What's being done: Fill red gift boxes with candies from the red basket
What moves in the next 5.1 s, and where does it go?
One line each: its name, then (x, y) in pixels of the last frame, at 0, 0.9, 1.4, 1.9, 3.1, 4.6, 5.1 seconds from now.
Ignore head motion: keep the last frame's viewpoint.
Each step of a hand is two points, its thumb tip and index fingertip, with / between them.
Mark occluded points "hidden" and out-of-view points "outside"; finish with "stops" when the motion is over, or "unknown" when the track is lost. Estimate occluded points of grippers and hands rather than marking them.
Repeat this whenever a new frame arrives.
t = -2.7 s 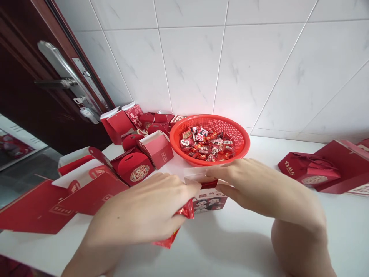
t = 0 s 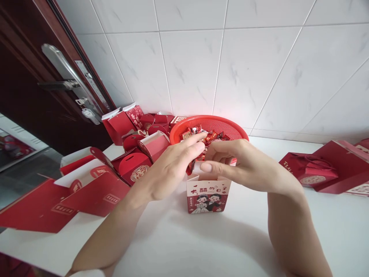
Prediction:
gift box with cartoon wedding couple: (208, 194) (209, 198) (210, 201) (211, 204) (222, 205) outside outside
small red wrapped candy: hidden (215, 168) (223, 216) hidden hidden hidden hidden
left hand: (204, 139)/(208, 134) (204, 178)/(194, 195) unknown
right hand: (201, 168)/(205, 171) (226, 165)/(224, 170) (240, 207)/(246, 237) (236, 194)/(241, 206) (238, 174)/(225, 165) outside unknown

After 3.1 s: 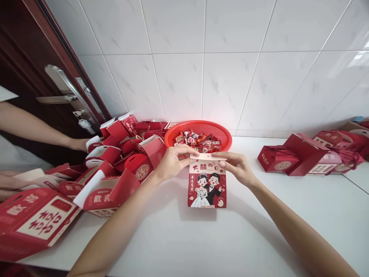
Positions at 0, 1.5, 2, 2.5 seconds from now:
gift box with cartoon wedding couple: (207, 183) outside outside (351, 183)
left hand: (198, 159)/(199, 157) (188, 153)/(190, 153) (190, 157)/(192, 157) (170, 151)/(175, 149)
right hand: (219, 161)/(211, 157) outside unknown

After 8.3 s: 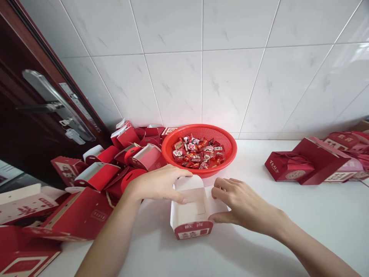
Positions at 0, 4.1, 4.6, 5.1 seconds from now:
handful of red and orange candies: hidden hidden (199, 149) (199, 134)
left hand: (187, 201)/(196, 178) (204, 143)/(196, 141) (196, 159)/(194, 154) (207, 140)/(201, 136)

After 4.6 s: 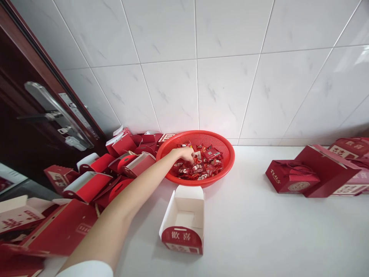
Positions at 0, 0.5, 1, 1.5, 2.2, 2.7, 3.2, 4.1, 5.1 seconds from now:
handful of red and orange candies: (195, 157) (193, 142) (197, 144) (201, 146) (202, 145) (208, 143) stops
left hand: (192, 167)/(190, 162) (201, 148)/(196, 144) (205, 151)/(194, 146) (206, 153)/(200, 152) (207, 154)/(199, 152) (187, 176)/(192, 170) (194, 179)/(189, 175) (196, 156)/(199, 158) (191, 163)/(193, 159)

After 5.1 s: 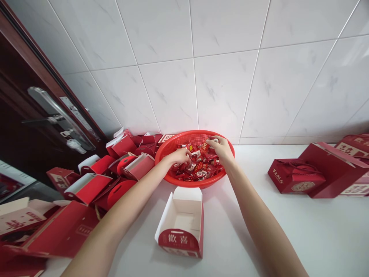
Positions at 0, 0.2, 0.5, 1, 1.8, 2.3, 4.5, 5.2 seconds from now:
handful of red and orange candies: (206, 145) (205, 145) (205, 146) (208, 144) (207, 143) (208, 144) (214, 137) (214, 138)
left hand: (191, 163)/(193, 159) (192, 170)/(193, 162) (196, 163)/(194, 161) (190, 156)/(191, 154) (190, 184)/(192, 180) (198, 161)/(201, 160) (186, 154)/(189, 150) unknown
right hand: (204, 140)/(207, 139) (204, 140)/(207, 139) (205, 139)/(207, 139) (207, 137)/(211, 138) (208, 138)/(209, 138) (207, 138)/(209, 137) (215, 133)/(219, 133) (215, 133)/(219, 134)

